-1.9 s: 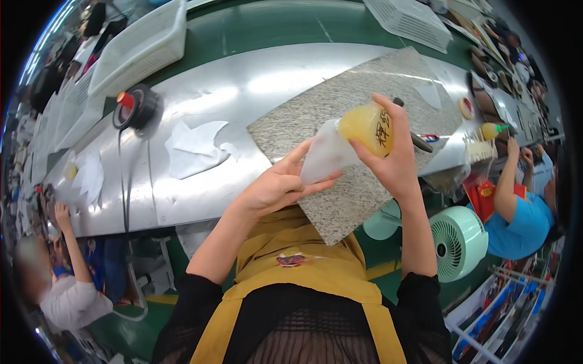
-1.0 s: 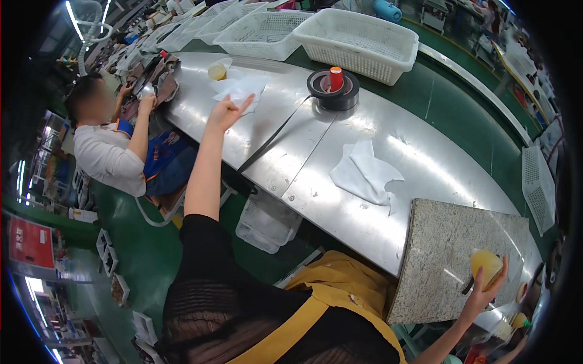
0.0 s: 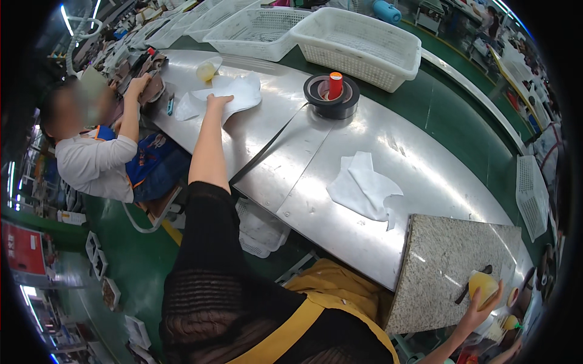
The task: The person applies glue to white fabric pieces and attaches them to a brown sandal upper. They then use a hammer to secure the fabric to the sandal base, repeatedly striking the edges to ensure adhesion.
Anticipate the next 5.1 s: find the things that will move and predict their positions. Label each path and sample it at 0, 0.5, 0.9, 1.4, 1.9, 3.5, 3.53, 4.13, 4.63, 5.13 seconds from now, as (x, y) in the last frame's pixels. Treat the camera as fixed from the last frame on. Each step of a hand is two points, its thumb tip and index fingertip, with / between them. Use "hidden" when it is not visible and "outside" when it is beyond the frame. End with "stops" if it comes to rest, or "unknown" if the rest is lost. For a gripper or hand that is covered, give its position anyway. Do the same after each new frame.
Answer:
yellow glue bottle: (483, 288) (480, 293) (471, 310) (467, 315) (477, 283) (439, 302) (443, 299) (448, 305) (463, 301) (449, 315)
stack of white fabric pieces: (233, 94) (385, 156) (402, 188) (390, 186) stops
white crescent fabric piece: hidden hidden hidden hidden (427, 242) (414, 296) (415, 298) (419, 302) (421, 311) (422, 307)
left hand: (232, 95)/(211, 94) (360, 139)/(362, 119) (384, 178)/(382, 154) (396, 180)/(393, 177) (414, 236)/(414, 231) (401, 294)/(418, 284) (400, 294)/(417, 285) (400, 296)/(420, 291) (398, 301)/(419, 297) (407, 303)/(428, 294)
right hand: (483, 290)/(501, 282) (478, 296)/(499, 288) (469, 314)/(488, 306) (476, 323)/(476, 303) (490, 290)/(486, 269) (429, 301)/(459, 286) (433, 299)/(463, 285) (439, 307)/(468, 291) (457, 304)/(485, 288) (437, 317)/(469, 303)

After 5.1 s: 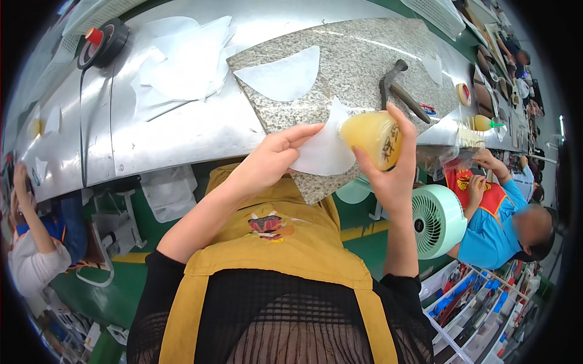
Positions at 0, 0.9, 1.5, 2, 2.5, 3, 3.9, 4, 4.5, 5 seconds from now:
yellow glue bottle: (372, 137) (348, 160) (367, 150) (387, 115) (380, 126) (390, 137) (403, 108) (407, 109) (412, 113) (422, 127)
white crescent fabric piece: (326, 148) (341, 120) (339, 123) (332, 136) (326, 127) (333, 111) (52, 147) (55, 152) (46, 161) (46, 161)
white crescent fabric piece: (53, 120) (53, 120) (53, 120) (53, 120) (53, 120) (53, 120) (53, 120) (53, 120) (53, 120) (91, 62)
left hand: (298, 156)/(323, 129) (317, 134)/(335, 114) (317, 145)/(331, 118) (301, 148)/(324, 120) (300, 144)/(322, 114) (305, 130)/(320, 97) (52, 167)/(45, 155) (54, 165)/(47, 155) (60, 134)/(51, 133) (66, 96)/(70, 81)
right hand: (356, 148)/(389, 107) (333, 172)/(362, 124) (352, 159)/(385, 116) (381, 127)/(407, 85) (362, 141)/(395, 97) (372, 148)/(408, 107) (413, 112)/(421, 85) (417, 113)/(426, 88) (420, 115)/(434, 94) (441, 131)/(430, 107)

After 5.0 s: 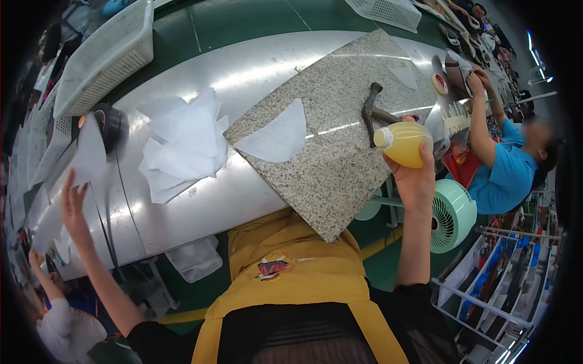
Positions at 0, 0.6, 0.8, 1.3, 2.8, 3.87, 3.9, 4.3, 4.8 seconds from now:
yellow glue bottle: (404, 144) (406, 171) (372, 177) (326, 195) (360, 193) (393, 129) (390, 128) (404, 136) (388, 146)
white crescent fabric piece: (89, 153) (328, 179) (323, 177) (344, 163) (330, 188) (61, 194) (59, 196) (63, 206) (63, 206)
left hand: (73, 189)/(73, 173) (299, 181)/(296, 174) (295, 181)/(294, 176) (297, 182)/(295, 181) (300, 183)/(301, 180) (61, 229)/(61, 221) (60, 228)/(59, 222) (60, 227)/(52, 223) (244, 152)/(249, 140)
right hand: (421, 143)/(407, 121) (411, 176)/(416, 142) (364, 185)/(383, 147) (323, 205)/(328, 166) (354, 203)/(357, 166) (401, 130)/(412, 103) (399, 130)/(411, 103) (410, 139)/(417, 115) (409, 143)/(389, 125)

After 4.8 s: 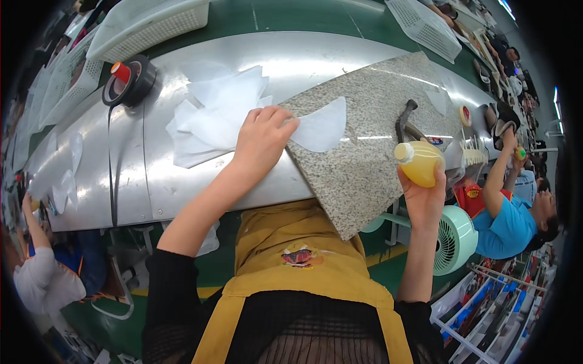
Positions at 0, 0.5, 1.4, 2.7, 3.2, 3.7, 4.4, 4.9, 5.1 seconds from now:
yellow glue bottle: (420, 162) (404, 167) (383, 125) (377, 121) (391, 135) (373, 164) (393, 147) (413, 126) (460, 108)
white crescent fabric piece: (321, 127) (365, 146) (361, 149) (356, 146) (356, 147) (354, 142) (362, 163) (369, 167) (371, 170)
left hand: (284, 136)/(293, 125) (328, 188)/(344, 174) (329, 197)/(340, 181) (330, 197)/(338, 180) (330, 195)/(338, 179) (329, 196)/(338, 180) (310, 205)/(328, 188) (301, 207)/(320, 192) (297, 205)/(307, 192)
right hand: (440, 162)/(424, 142) (394, 177)/(415, 142) (375, 134)/(385, 101) (369, 132)/(378, 98) (379, 143)/(393, 108) (365, 173)/(371, 136) (385, 157)/(399, 121) (405, 131)/(424, 103) (452, 104)/(469, 93)

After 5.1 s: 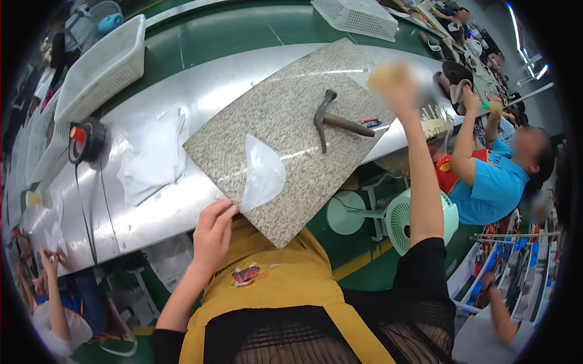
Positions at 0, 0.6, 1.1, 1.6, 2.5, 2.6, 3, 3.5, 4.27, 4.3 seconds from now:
yellow glue bottle: (389, 80) (379, 74) stops
white crescent fabric piece: (261, 175) (262, 173) (223, 211) (114, 226) (25, 233) (25, 233) (25, 233) hidden hidden hidden
brown sandal upper: hidden hidden hidden (52, 127) (52, 127) (52, 127) (52, 127) (54, 125) (260, 157) (262, 157)
left hand: (229, 223)/(233, 208) (239, 209)/(238, 215) (236, 204)/(232, 208) (134, 213)/(128, 199) (56, 157)/(53, 153) (58, 141)/(58, 140) (66, 120)/(69, 122) (54, 113)/(52, 111) (199, 162)/(214, 159) (203, 167)/(218, 161)
right hand: (376, 79)/(394, 61) (371, 71)/(387, 56) (359, 106)/(357, 91) (342, 124)/(339, 110) (265, 180)/(258, 161) (264, 183)/(257, 163) (269, 190)/(264, 169) (256, 194)/(248, 171) (332, 189)/(329, 178) (334, 187)/(331, 176)

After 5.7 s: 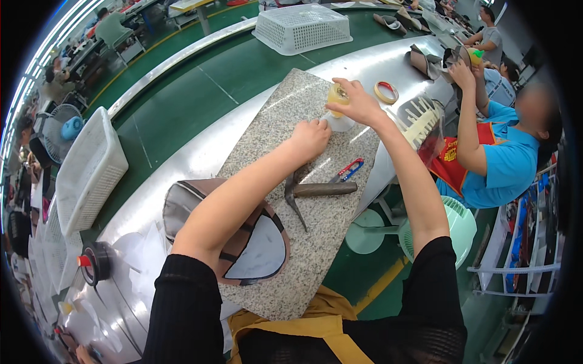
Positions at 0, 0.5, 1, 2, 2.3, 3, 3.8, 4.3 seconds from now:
yellow glue bottle: (338, 98) (363, 162) (337, 170) (301, 274) (304, 266) (293, 221) (298, 211) (329, 256)
brown sandal upper: (228, 231) (228, 231) (230, 219) (267, 226) (268, 226) (276, 229) (282, 227) (281, 227)
left hand: (319, 139)/(324, 132) (304, 129)/(312, 120) (202, 252)/(191, 227) (262, 284)/(264, 277) (262, 285)/(264, 278) (268, 233)/(269, 227) (271, 231)/(271, 227) (273, 231)/(272, 226)
right hand: (328, 107)/(338, 78) (384, 147)/(361, 141) (354, 158)/(333, 157) (296, 283)/(291, 254) (299, 272)/(299, 244) (287, 228)/(291, 194) (294, 218)/(297, 181) (324, 264)/(322, 229)

